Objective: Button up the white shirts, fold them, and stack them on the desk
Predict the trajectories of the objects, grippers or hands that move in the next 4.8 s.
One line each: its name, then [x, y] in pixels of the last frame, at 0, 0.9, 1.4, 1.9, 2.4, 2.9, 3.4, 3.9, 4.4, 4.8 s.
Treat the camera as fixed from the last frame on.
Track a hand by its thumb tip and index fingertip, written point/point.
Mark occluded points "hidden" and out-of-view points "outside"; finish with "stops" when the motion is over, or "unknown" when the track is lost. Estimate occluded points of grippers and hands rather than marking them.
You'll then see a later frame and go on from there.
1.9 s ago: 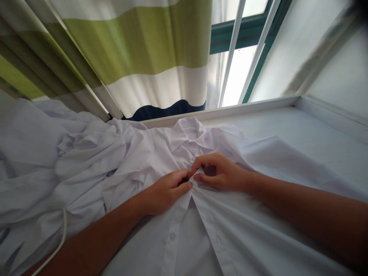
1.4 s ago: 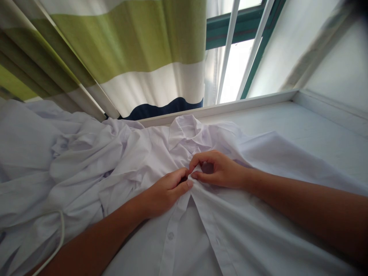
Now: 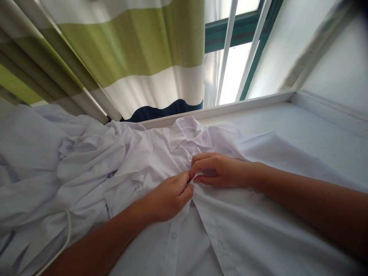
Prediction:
left hand: [196, 184]/[199, 184] [194, 186]/[183, 191] [197, 187]/[189, 195] [195, 186]/[190, 192] [194, 187]/[192, 193] [197, 187]/[192, 193] [198, 188]/[192, 192] [197, 188]/[193, 193] [198, 185]/[195, 189] [197, 184]/[195, 187]

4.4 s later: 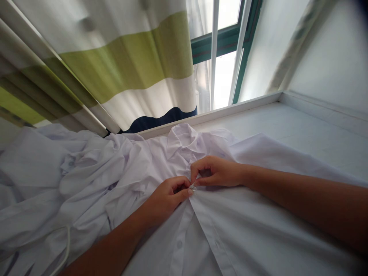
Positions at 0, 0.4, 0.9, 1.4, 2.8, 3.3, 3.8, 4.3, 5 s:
white button-up shirt: [197, 202] [197, 202] [198, 206] [201, 210] [189, 196] [192, 213] [192, 211] [183, 211] [187, 206]
left hand: [194, 191]/[193, 195] [195, 190]/[193, 193] [195, 193]/[194, 199] [195, 198]/[190, 197] [171, 171]/[164, 170] [178, 197]/[174, 193] [181, 194]/[174, 198] [175, 189]/[176, 193] [180, 190]/[181, 193]
right hand: [195, 186]/[193, 186] [194, 186]/[191, 186] [196, 192]/[194, 191] [199, 193]/[194, 191] [186, 151]/[172, 148] [210, 218]/[194, 216] [198, 206]/[199, 205] [176, 186]/[178, 187] [189, 188]/[181, 186]

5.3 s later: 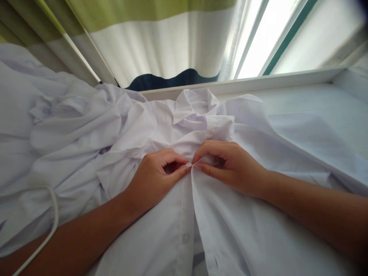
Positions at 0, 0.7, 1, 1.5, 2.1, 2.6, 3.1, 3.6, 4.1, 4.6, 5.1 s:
left hand: [190, 166]/[191, 166] [191, 167]/[194, 170] [191, 169]/[194, 173] [192, 169]/[197, 169] [194, 167]/[201, 168] [195, 167]/[200, 166] [193, 166]/[199, 164] [191, 166]/[197, 168] [191, 167]/[199, 174] [191, 170]/[199, 179] [189, 171]/[193, 166]
right hand: [199, 165]/[194, 166] [193, 164]/[194, 166] [192, 164]/[196, 168] [194, 165]/[196, 169] [197, 165]/[197, 168] [198, 168]/[200, 172] [196, 169]/[197, 175] [197, 170]/[196, 170] [197, 172]/[196, 171] stops

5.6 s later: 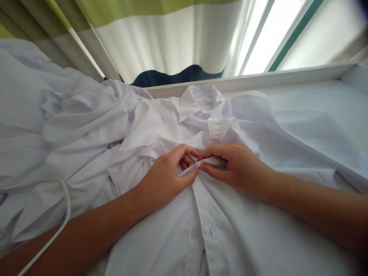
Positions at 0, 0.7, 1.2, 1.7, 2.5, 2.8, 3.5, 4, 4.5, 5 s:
left hand: [198, 171]/[200, 160] [195, 170]/[197, 171] [199, 167]/[198, 169] [199, 163]/[199, 167] [197, 163]/[197, 168] [197, 163]/[197, 167] [197, 163]/[198, 166] [197, 162]/[197, 165] [198, 162]/[199, 166] [196, 167]/[198, 170]

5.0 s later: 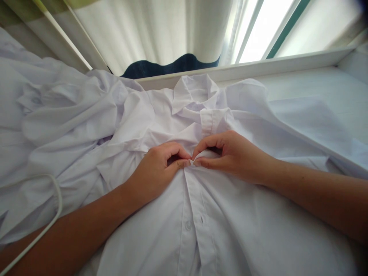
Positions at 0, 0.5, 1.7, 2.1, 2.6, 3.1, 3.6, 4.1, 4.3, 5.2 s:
white button-up shirt: [194, 176] [195, 178] [213, 186] [212, 197] [248, 211] [221, 176] [204, 164] [206, 161] [206, 160] [211, 166]
left hand: [189, 161]/[191, 164] [190, 164]/[187, 166] [187, 162]/[189, 165] [201, 251]/[188, 240] [178, 201]/[176, 193] [205, 146]/[197, 148] [202, 157]/[198, 152] [197, 147]/[193, 148] [198, 147]/[196, 147] [200, 147]/[199, 153]
right hand: [197, 161]/[194, 162] [202, 162]/[198, 162] [216, 223]/[213, 219] [215, 221]/[208, 220] [249, 196]/[230, 194] [211, 146]/[206, 144] [205, 156]/[200, 156] [201, 147]/[198, 145] [202, 145]/[200, 146] [205, 148]/[208, 151]

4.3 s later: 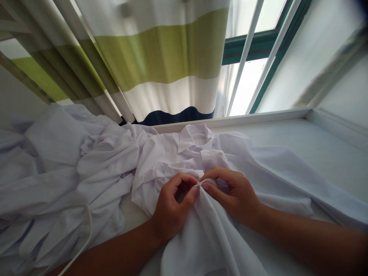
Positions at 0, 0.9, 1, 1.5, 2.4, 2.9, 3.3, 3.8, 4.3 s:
white button-up shirt: [205, 197] [209, 202] [208, 202] [208, 202] [206, 201] [206, 201] [206, 201] [208, 206] [214, 220]
left hand: [199, 187]/[198, 186] [200, 186]/[200, 191] [200, 187]/[200, 192] [201, 187]/[198, 191] [199, 185]/[198, 187] [199, 184]/[196, 188] [199, 185]/[197, 187] [200, 190]/[199, 190] [201, 205]/[203, 202]
right hand: [202, 185]/[201, 185] [204, 187]/[207, 189] [204, 187]/[208, 189] [203, 187]/[205, 190] [204, 188]/[204, 188] [204, 184]/[201, 184] [202, 184]/[200, 185] [205, 194]/[203, 189] [211, 208]/[206, 199]

